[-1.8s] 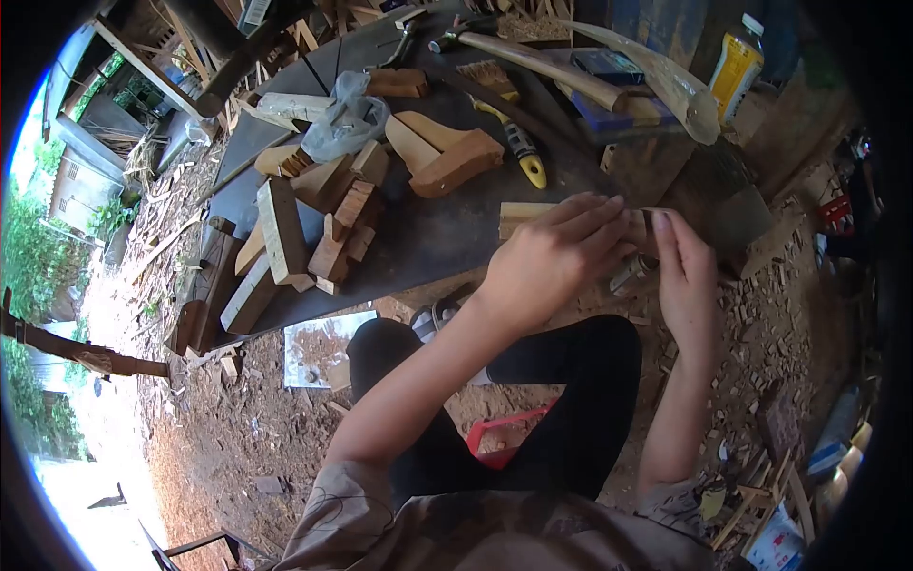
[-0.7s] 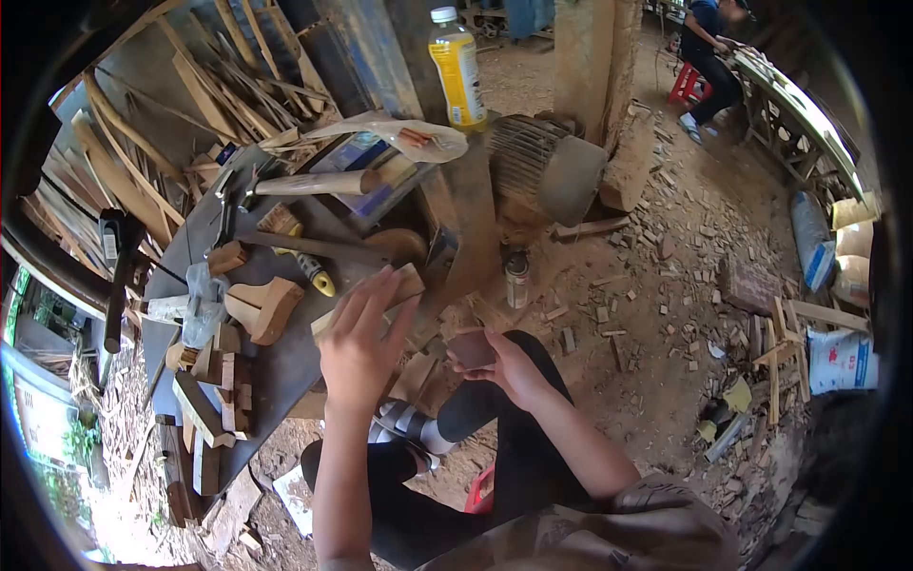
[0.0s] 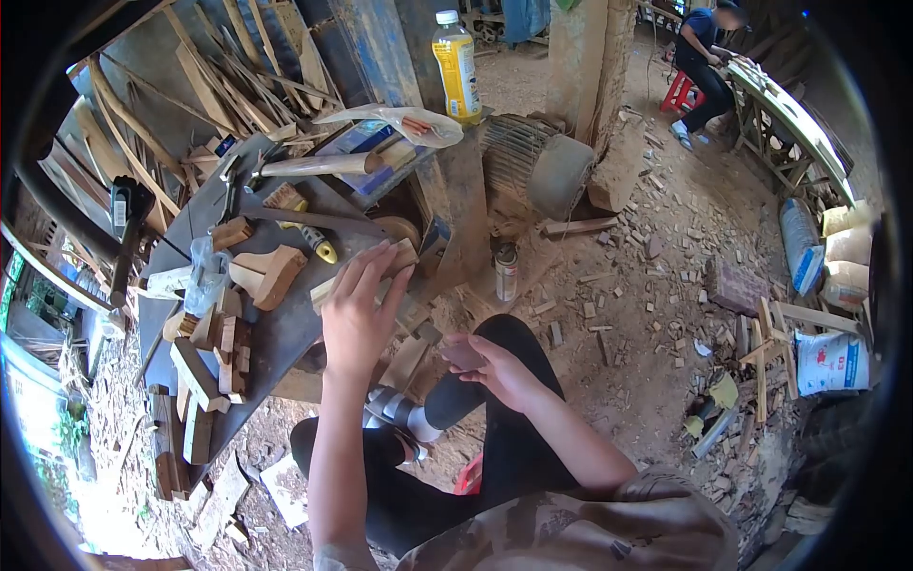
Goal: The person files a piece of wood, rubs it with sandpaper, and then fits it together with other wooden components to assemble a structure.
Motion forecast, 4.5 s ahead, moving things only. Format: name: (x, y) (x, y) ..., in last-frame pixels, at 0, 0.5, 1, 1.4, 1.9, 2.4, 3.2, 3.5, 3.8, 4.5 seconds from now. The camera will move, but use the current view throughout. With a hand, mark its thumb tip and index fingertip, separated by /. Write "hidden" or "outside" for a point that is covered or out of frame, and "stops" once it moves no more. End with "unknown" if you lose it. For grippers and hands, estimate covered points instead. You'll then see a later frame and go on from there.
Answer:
reddish-brown sandpaper piece: (462, 351) (482, 380) (470, 391) (460, 400) (460, 411) (450, 409) (452, 399) (454, 405) (460, 394) (428, 360)
right hand: (473, 339)/(450, 340) (492, 363)/(467, 367) unknown

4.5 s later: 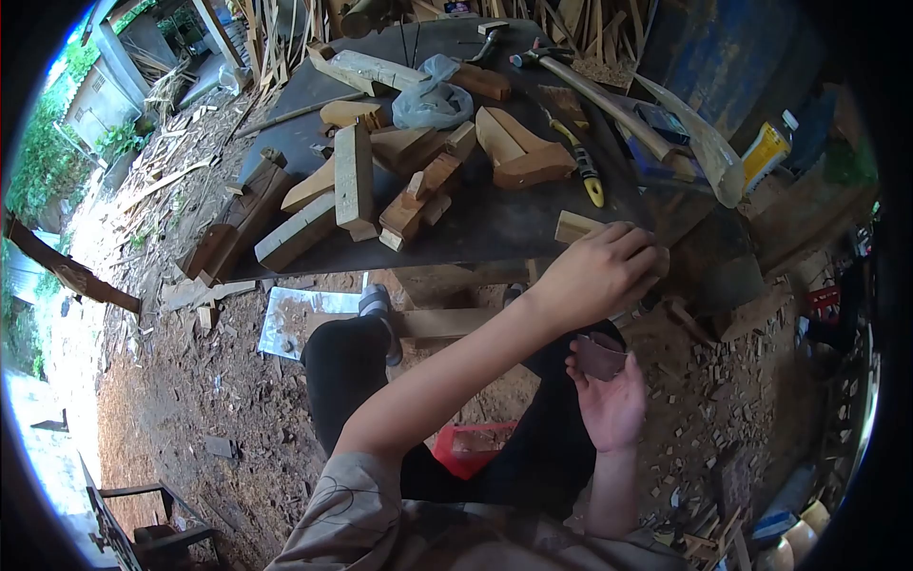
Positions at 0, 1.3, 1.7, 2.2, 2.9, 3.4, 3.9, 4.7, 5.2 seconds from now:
small pale wooden strip: (611, 244) (606, 240) (611, 240) (611, 240) (615, 240) (607, 239) (605, 238) (600, 231) (527, 212)
reddish-brown sandpaper piece: (601, 357) (674, 313) (704, 268) (670, 261) (667, 262) (695, 273) (690, 252) (700, 248) (597, 106)
left hand: (651, 283)/(654, 256) (624, 272)/(634, 229) (621, 261)/(624, 227) (621, 261)/(627, 226) (622, 263)/(629, 227) (616, 263)/(621, 228) (612, 259)/(613, 224) (593, 255)/(601, 212) (518, 256)/(510, 217)
right hand: (638, 349)/(593, 334) (695, 334)/(673, 289) (709, 297)/(708, 254) (683, 280)/(680, 247) (682, 267)/(671, 246) (702, 277)/(689, 243) (701, 257)/(685, 229) (719, 245)/(704, 228) (611, 117)/(613, 104)

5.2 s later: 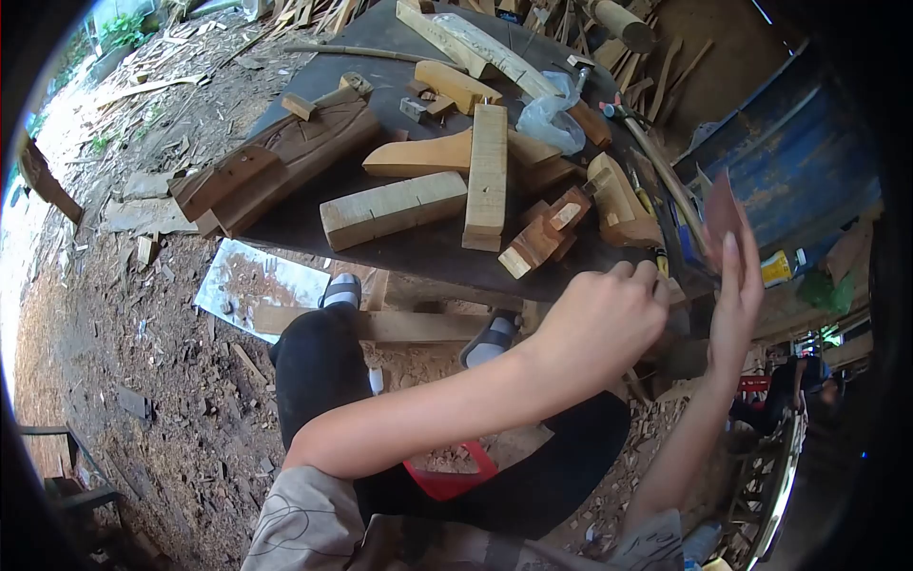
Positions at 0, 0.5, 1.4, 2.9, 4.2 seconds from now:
small pale wooden strip: (656, 288) hidden hidden (622, 155) (639, 167)
large wooden assembly with pegs: (282, 154) (282, 154) (282, 154) (316, 133) (219, 127)
left hand: (633, 323)/(639, 286) (629, 308)/(625, 274) (631, 316)/(639, 276) (322, 171)/(280, 104) (147, 144)/(189, 116)
right hand: (735, 238)/(726, 219) (670, 275)/(654, 255) (640, 312)/(653, 273) (613, 214)/(631, 175) (614, 224)/(633, 192)

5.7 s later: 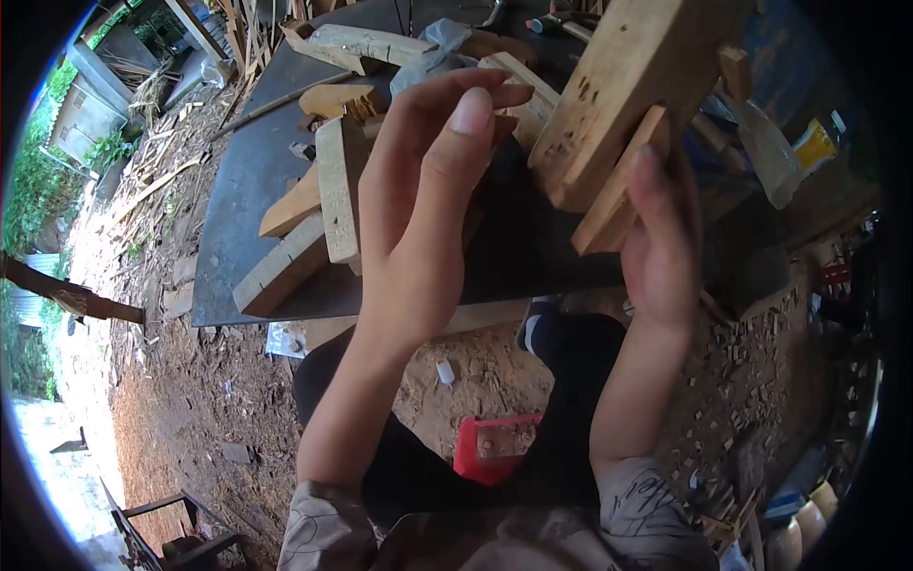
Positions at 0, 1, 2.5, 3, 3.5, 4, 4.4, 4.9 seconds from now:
large wooden assembly with pegs: (638, 93) (676, 114) (617, 117) (617, 119) (621, 122) (602, 121) (599, 123) (587, 116)
left hand: (459, 93)/(493, 75) (561, 204)/(543, 146) (552, 190)/(518, 90) (568, 206)/(525, 104) (559, 193)/(534, 116) (559, 182)/(535, 128) (560, 183)/(537, 125) (530, 172)/(525, 114)
right hand: (644, 149)/(612, 90) (735, 141)/(622, 97) (580, 272)/(617, 149) (580, 275)/(613, 183) (595, 282)/(615, 231) (582, 271)/(595, 250) stops

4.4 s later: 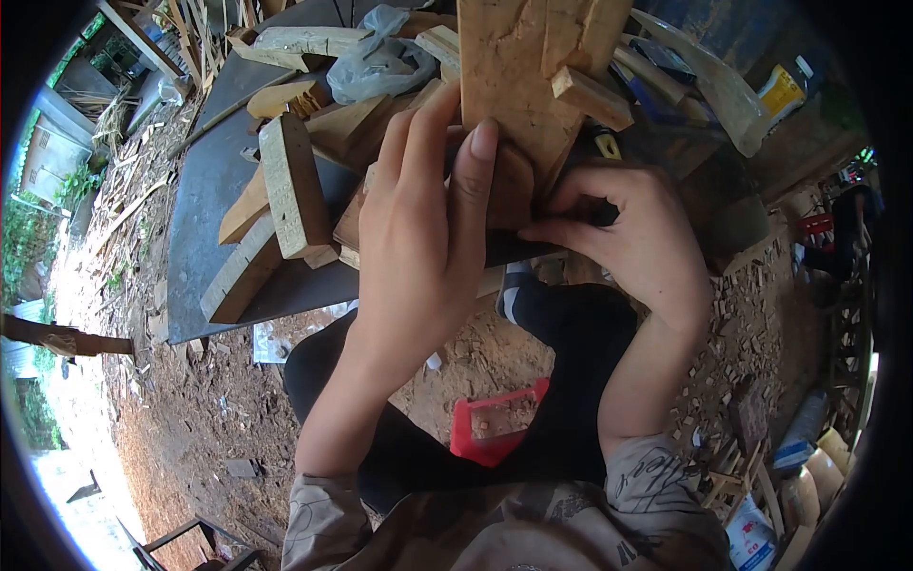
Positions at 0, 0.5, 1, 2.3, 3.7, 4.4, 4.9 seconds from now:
left hand: (491, 142)/(465, 89) (456, 135)/(452, 80) (497, 154)/(446, 79) (561, 195)/(446, 85) (559, 202)/(447, 88) (557, 204)/(437, 79) (553, 205)/(434, 80)
right hand: (542, 231)/(555, 212) (539, 237)/(558, 211) (555, 245)/(575, 181) (551, 227)/(560, 184) (546, 231)/(561, 162) (550, 229)/(565, 170) (550, 228)/(570, 172)

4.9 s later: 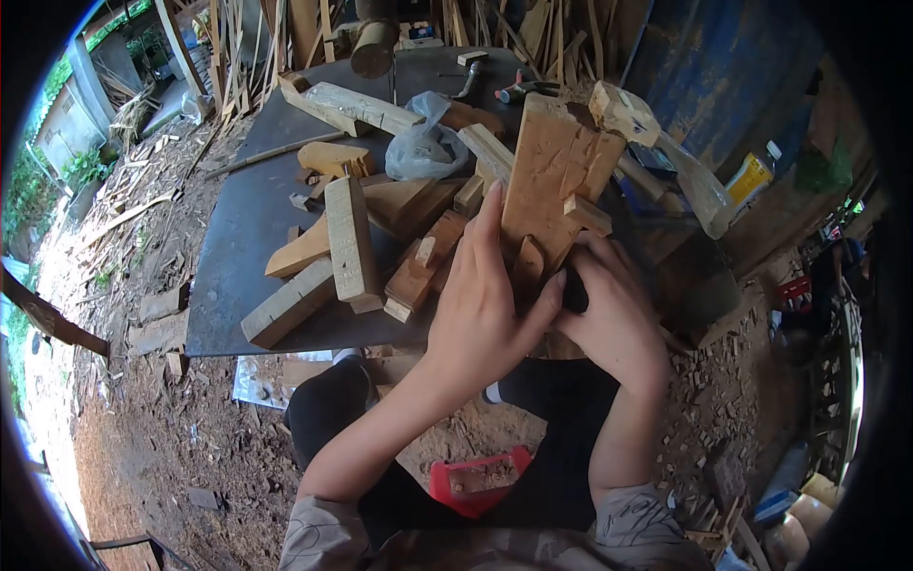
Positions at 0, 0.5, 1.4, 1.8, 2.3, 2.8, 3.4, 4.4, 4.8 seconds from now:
large wooden assembly with pegs: (561, 183) (556, 180) (553, 185) (556, 184) (554, 187) (539, 228) (529, 245) (484, 250) (460, 232)
left hand: (556, 283)/(487, 184) (551, 281)/(488, 185) (551, 285)/(489, 188) (553, 283)/(490, 185) (555, 285)/(490, 188) (557, 289)/(497, 206) (553, 283)/(481, 186) (494, 298)/(410, 193) (492, 300)/(424, 213)
right hand: (549, 301)/(567, 259) (568, 306)/(596, 205) (576, 223)/(593, 166) (570, 234)/(597, 168) (619, 259)/(602, 182) (618, 231)/(574, 205) (617, 213)/(585, 189) (556, 254)/(544, 216) (549, 261)/(543, 222)

